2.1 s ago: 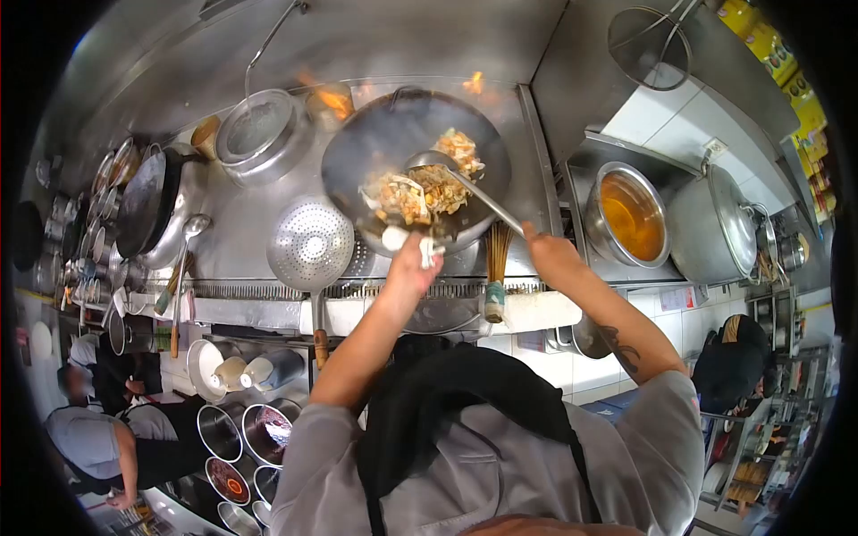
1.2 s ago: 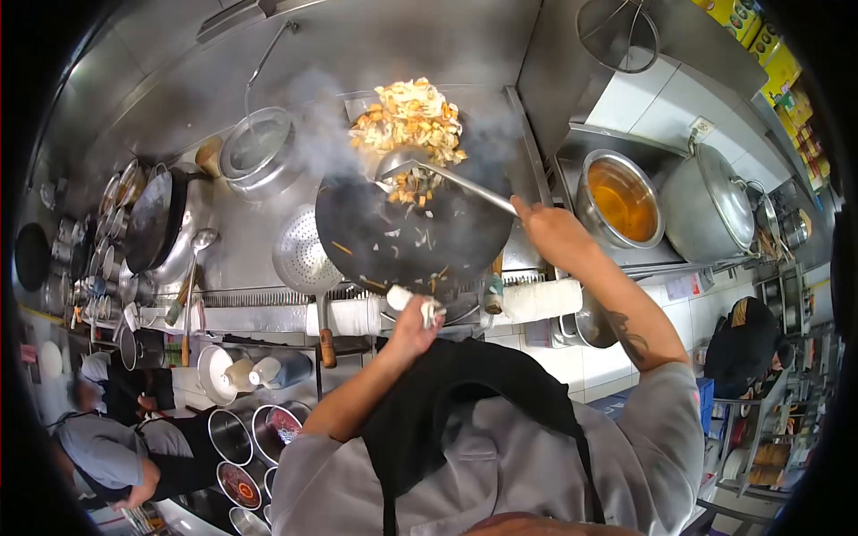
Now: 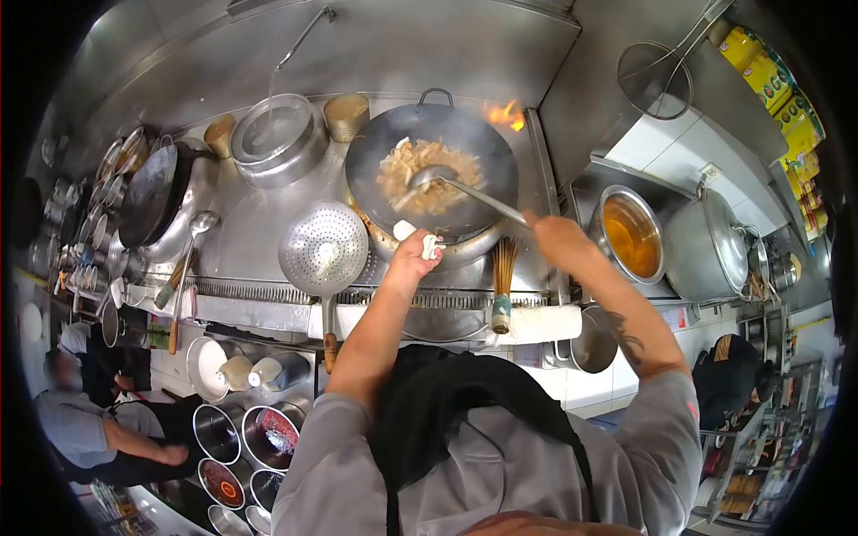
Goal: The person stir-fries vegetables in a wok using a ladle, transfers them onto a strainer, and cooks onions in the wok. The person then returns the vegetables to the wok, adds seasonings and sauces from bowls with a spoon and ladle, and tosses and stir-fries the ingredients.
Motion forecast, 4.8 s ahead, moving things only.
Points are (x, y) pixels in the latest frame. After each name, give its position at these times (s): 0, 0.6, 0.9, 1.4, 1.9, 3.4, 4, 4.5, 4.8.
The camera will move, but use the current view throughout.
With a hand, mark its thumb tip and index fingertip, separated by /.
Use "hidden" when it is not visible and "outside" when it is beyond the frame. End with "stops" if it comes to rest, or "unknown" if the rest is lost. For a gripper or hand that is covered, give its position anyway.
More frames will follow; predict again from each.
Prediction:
black wok: (432, 174) (442, 184) (442, 193) (442, 191) (440, 192) (424, 175) stops
long steel ladle: (469, 192) (477, 209) (481, 212) (483, 202) (486, 240) (364, 269) (421, 191) (483, 169) (450, 202)
small white cloth: (421, 241) (429, 254) (431, 270) (428, 275) (426, 260) (315, 342) (322, 344) (427, 245) (421, 243)
chopped mixed vegetables: (428, 176) (428, 206) (438, 183) (441, 184) (436, 197) (423, 178) (423, 178) (431, 176) (433, 182)
left hand: (430, 227)/(430, 228) (434, 239)/(442, 242) (435, 258)/(442, 264) (433, 262)/(438, 267) (432, 248)/(436, 250) (329, 349)/(323, 337) (339, 343)/(323, 327) (416, 224)/(432, 232) (428, 226)/(430, 229)
right hand: (540, 231)/(532, 216) (543, 249)/(537, 230) (549, 250)/(542, 233) (537, 252)/(531, 226) (573, 288)/(557, 266) (404, 308)/(404, 300) (475, 272)/(475, 238) (496, 212)/(497, 210) (520, 245)/(510, 225)

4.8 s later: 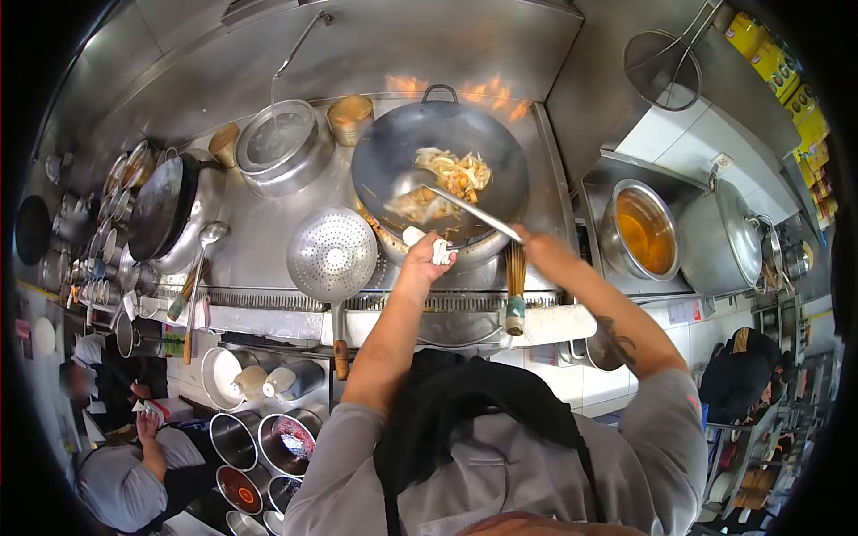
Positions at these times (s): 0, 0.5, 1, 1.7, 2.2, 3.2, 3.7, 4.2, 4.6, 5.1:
black wok: (438, 174) (444, 196) (437, 178) (426, 172) (433, 173) (445, 219) (448, 191) (440, 176) (439, 174) (448, 195)
long steel ladle: (459, 205) (494, 253) (505, 173) (323, 64) (436, 125) (496, 212) (498, 228) (529, 170) (469, 205) (495, 212)
small white cloth: (432, 247) (448, 279) (430, 249) (432, 243) (434, 245) (434, 321) (429, 266) (425, 246) (428, 246) (444, 271)
chopped mixed vegetables: (441, 184) (452, 197) (435, 168) (425, 178) (430, 177) (458, 165) (452, 204) (443, 178) (426, 191) (462, 206)
left hand: (438, 230)/(440, 232) (451, 260)/(458, 262) (436, 239)/(438, 239) (443, 232)/(445, 234) (443, 232)/(445, 234) (445, 312)/(445, 317) (435, 252)/(440, 256) (433, 234)/(433, 235) (436, 235)/(434, 236) (449, 250)/(458, 250)
right hand: (532, 246)/(521, 226) (586, 298)/(571, 268) (579, 261)/(578, 228) (360, 96)/(361, 85) (484, 182)/(485, 158) (561, 272)/(555, 252) (566, 276)/(558, 263) (580, 227)/(579, 211) (515, 247)/(515, 230) (573, 258)/(567, 238)

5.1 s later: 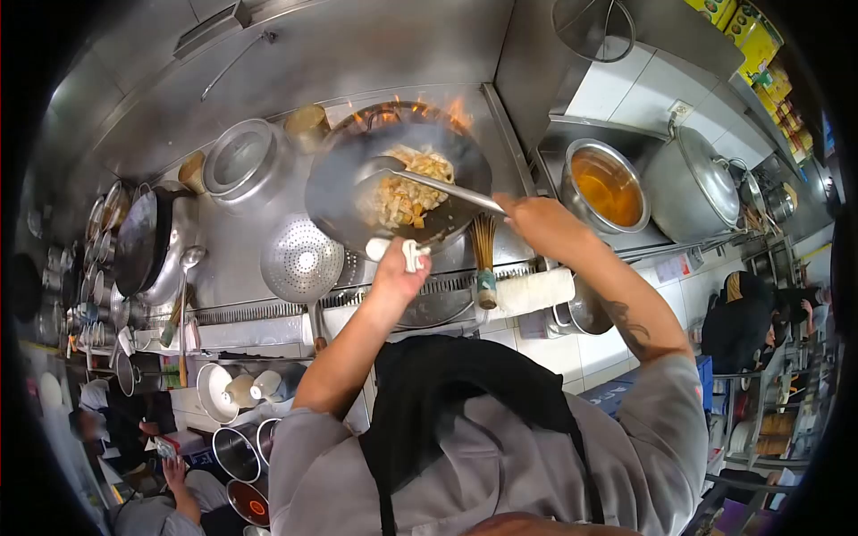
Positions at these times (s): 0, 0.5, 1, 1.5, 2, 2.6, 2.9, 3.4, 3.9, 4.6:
black wok: (398, 181) (402, 182) (399, 180) (388, 170) (386, 166) (386, 177) (396, 183) (408, 181) (399, 179) (386, 161)
long steel ladle: (432, 184) (446, 177) (440, 213) (432, 161) (425, 160) (415, 189) (438, 208) (461, 204) (446, 166) (419, 193)
small white cloth: (401, 252) (411, 267) (387, 252) (363, 238) (361, 227) (363, 254) (385, 260) (441, 260) (407, 259) (367, 226)
chopped mixed vegetables: (409, 188) (403, 168) (390, 191) (361, 171) (349, 170) (363, 174) (384, 197) (442, 184) (396, 140) (348, 167)
left hand: (403, 231)/(411, 229) (409, 253)/(412, 255) (394, 233)/(398, 234) (392, 227)/(392, 228) (397, 220)/(397, 222) (397, 238)/(403, 237) (405, 248)/(410, 247) (412, 237)/(418, 239) (405, 255)/(408, 255) (383, 217)/(393, 224)
right hand: (517, 215)/(509, 196) (518, 213)/(512, 200) (527, 244)/(514, 223) (518, 216)/(512, 188) (491, 196)/(486, 180) (488, 227)/(485, 214) (516, 238)/(506, 219) (548, 233)/(533, 209) (537, 209)/(524, 184) (456, 205)/(440, 207)

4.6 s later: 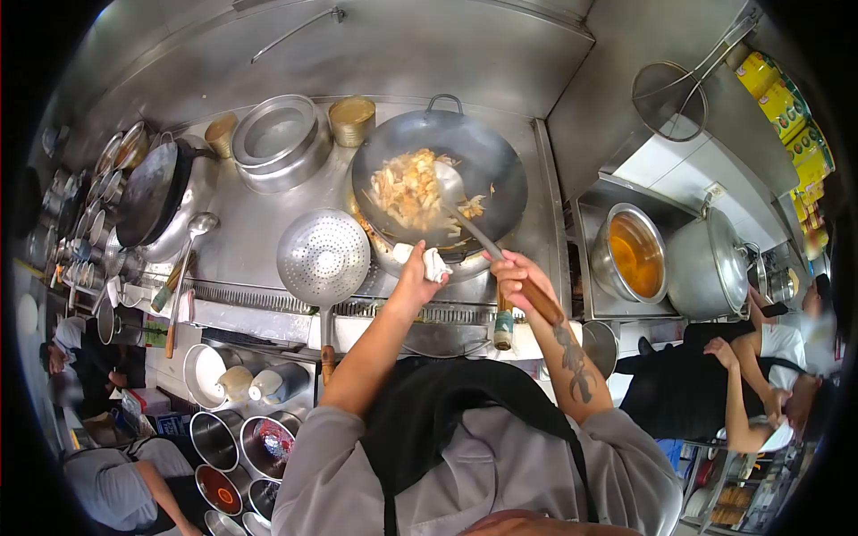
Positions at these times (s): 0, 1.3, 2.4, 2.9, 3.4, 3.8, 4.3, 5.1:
long steel ladle: (472, 229) (501, 205) (536, 191) (620, 217) (653, 287) (655, 350) (642, 155) (435, 192)
small white cloth: (426, 261) (383, 334) stops
chopped mixed vegetables: (416, 190) (436, 192) (436, 192) (436, 192) (436, 192) (436, 192) (436, 192) (423, 195)
left hand: (425, 241)/(433, 250) (362, 299)/(348, 277) unknown
right hand: (506, 252)/(490, 249) (540, 282)/(545, 254) (584, 285)/(592, 272) (714, 314)/(728, 301) (804, 383)/(820, 332) unknown

